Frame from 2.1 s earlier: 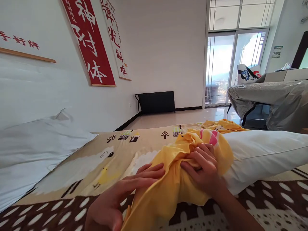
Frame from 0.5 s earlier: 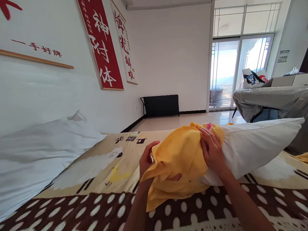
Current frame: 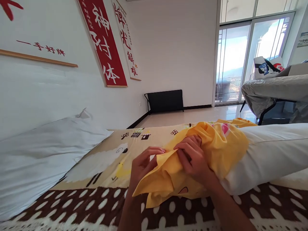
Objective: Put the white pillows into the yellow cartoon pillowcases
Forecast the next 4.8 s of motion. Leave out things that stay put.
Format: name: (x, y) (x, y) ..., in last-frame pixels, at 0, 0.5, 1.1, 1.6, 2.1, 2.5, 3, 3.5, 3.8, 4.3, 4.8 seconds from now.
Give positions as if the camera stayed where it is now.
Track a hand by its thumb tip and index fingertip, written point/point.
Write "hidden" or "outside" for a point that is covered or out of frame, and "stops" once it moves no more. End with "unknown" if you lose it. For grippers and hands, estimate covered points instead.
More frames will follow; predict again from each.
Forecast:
yellow cartoon pillowcase: (205, 153) (195, 159) (192, 158) (200, 149) (201, 151) (200, 151) (204, 145) (203, 143) (204, 144) (201, 141) (175, 162)
white pillow: (260, 154) (264, 149) (264, 148) (263, 150) (261, 150) (260, 150) (264, 148) (264, 148) (264, 148) (268, 147) (260, 148)
left hand: (157, 155)/(161, 155) (174, 173)/(175, 166) (160, 158)/(161, 158) unknown
right hand: (182, 149)/(176, 151) (195, 139)/(191, 140) (199, 158)/(192, 148) (173, 156)/(166, 144) (177, 163)/(172, 164) (172, 164)/(168, 165) (177, 155)/(176, 155) (183, 151)/(179, 150) (182, 151)/(180, 148) (170, 153)/(162, 154) (172, 127)/(175, 134)

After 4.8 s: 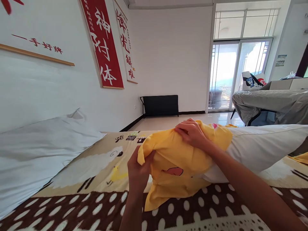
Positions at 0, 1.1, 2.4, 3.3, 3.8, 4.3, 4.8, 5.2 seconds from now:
yellow cartoon pillowcase: (178, 160) (169, 168) (170, 164) (167, 175) (178, 156) (178, 159) (179, 155) (179, 156)
white pillow: (248, 146) (241, 153) (233, 151) (230, 151) (233, 154) (235, 157) (236, 153) (236, 154)
left hand: (154, 150)/(150, 150) (147, 155)/(144, 154) (145, 157)/(144, 154) (133, 152)/(138, 151) (132, 156)/(132, 157) (126, 155)/(129, 160) (131, 168)/(134, 151) (129, 157)/(126, 155)
right hand: (175, 129)/(178, 135) (154, 136)/(154, 140) (162, 130)/(161, 134) (150, 151)/(145, 148) (144, 153)/(140, 154) (141, 159)/(142, 169) (147, 147)/(144, 152) (139, 152)/(141, 156)

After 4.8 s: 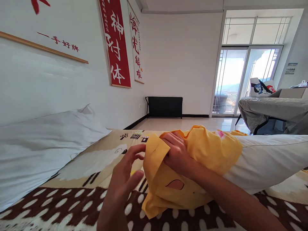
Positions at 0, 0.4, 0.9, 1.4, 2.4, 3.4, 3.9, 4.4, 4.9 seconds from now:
yellow cartoon pillowcase: (193, 156) (193, 157) (193, 157) (194, 156) (177, 178) (178, 175) (178, 172) stops
white pillow: (257, 159) (258, 160) (257, 159) (261, 161) (262, 165) (255, 166) (250, 161) stops
left hand: (147, 165)/(148, 149) (144, 154)/(140, 152) (150, 153)/(145, 154) (151, 159)/(148, 152) (146, 155)/(143, 152) (148, 149)/(144, 147) (152, 162)/(151, 154) unknown
right hand: (161, 145)/(157, 150) (153, 149)/(154, 154) (153, 151)/(154, 157) (154, 149)/(154, 153) (157, 144)/(155, 141) (147, 151)/(155, 152) (153, 143)/(162, 146) (151, 149)/(163, 150) (152, 146)/(163, 148)

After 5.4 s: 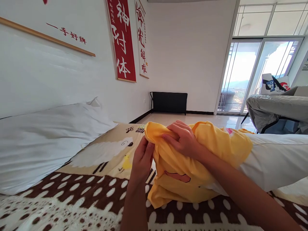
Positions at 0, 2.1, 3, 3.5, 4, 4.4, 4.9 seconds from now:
yellow cartoon pillowcase: (187, 167) (174, 158) (169, 155) (161, 154) (160, 153) (160, 153) (166, 151)
white pillow: (265, 158) (248, 165) (253, 157) (230, 159) (233, 167) (239, 171) (247, 174)
left hand: (153, 143)/(156, 140) (131, 137)/(131, 140) (130, 137)/(131, 142) (115, 145)/(111, 147) (121, 141)/(118, 139) (214, 166)/(220, 153) (221, 148)/(213, 132)
right hand: (163, 135)/(168, 138) (210, 127)/(204, 124) (208, 169)/(198, 162) (222, 123)/(217, 117) (217, 120)/(214, 120) (210, 136)/(203, 130) (220, 126)/(211, 120)

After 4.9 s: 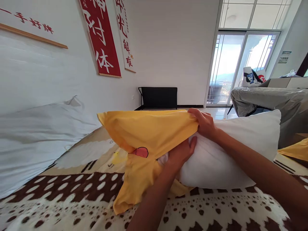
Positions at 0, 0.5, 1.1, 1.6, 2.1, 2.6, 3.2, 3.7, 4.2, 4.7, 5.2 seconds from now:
yellow cartoon pillowcase: (147, 144) (153, 143) (148, 146) (157, 152) (158, 146) (158, 142) (157, 151) (139, 149) (179, 97) (180, 138) (190, 135)
white pillow: (212, 156) (219, 158) (220, 160) (212, 157) (213, 156) (210, 152) (209, 157) (208, 156) (265, 137) (208, 174) (193, 178)
right hand: (192, 120)/(186, 115) (197, 136)/(195, 138) (199, 126)/(194, 119) (203, 123)/(202, 120) (203, 124)/(200, 118) (220, 114)/(217, 111) (197, 142)/(198, 142) (202, 135)/(203, 129) (211, 124)/(211, 114) (224, 139)/(225, 141) (217, 150)/(219, 146)

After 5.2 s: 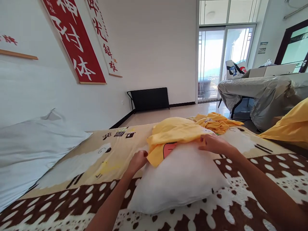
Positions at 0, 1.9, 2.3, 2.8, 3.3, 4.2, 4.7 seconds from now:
left hand: (149, 151)/(149, 153) (149, 162)/(148, 167) (163, 159)/(167, 151) (141, 149)/(145, 148) (156, 153)/(156, 139) (159, 151)/(156, 154) (160, 157)/(162, 143)
right hand: (199, 144)/(201, 141) (192, 154)/(189, 152) (191, 143)/(184, 134) (200, 138)/(197, 136) (188, 146)/(186, 149) (193, 144)/(187, 140) (186, 152)/(185, 150)

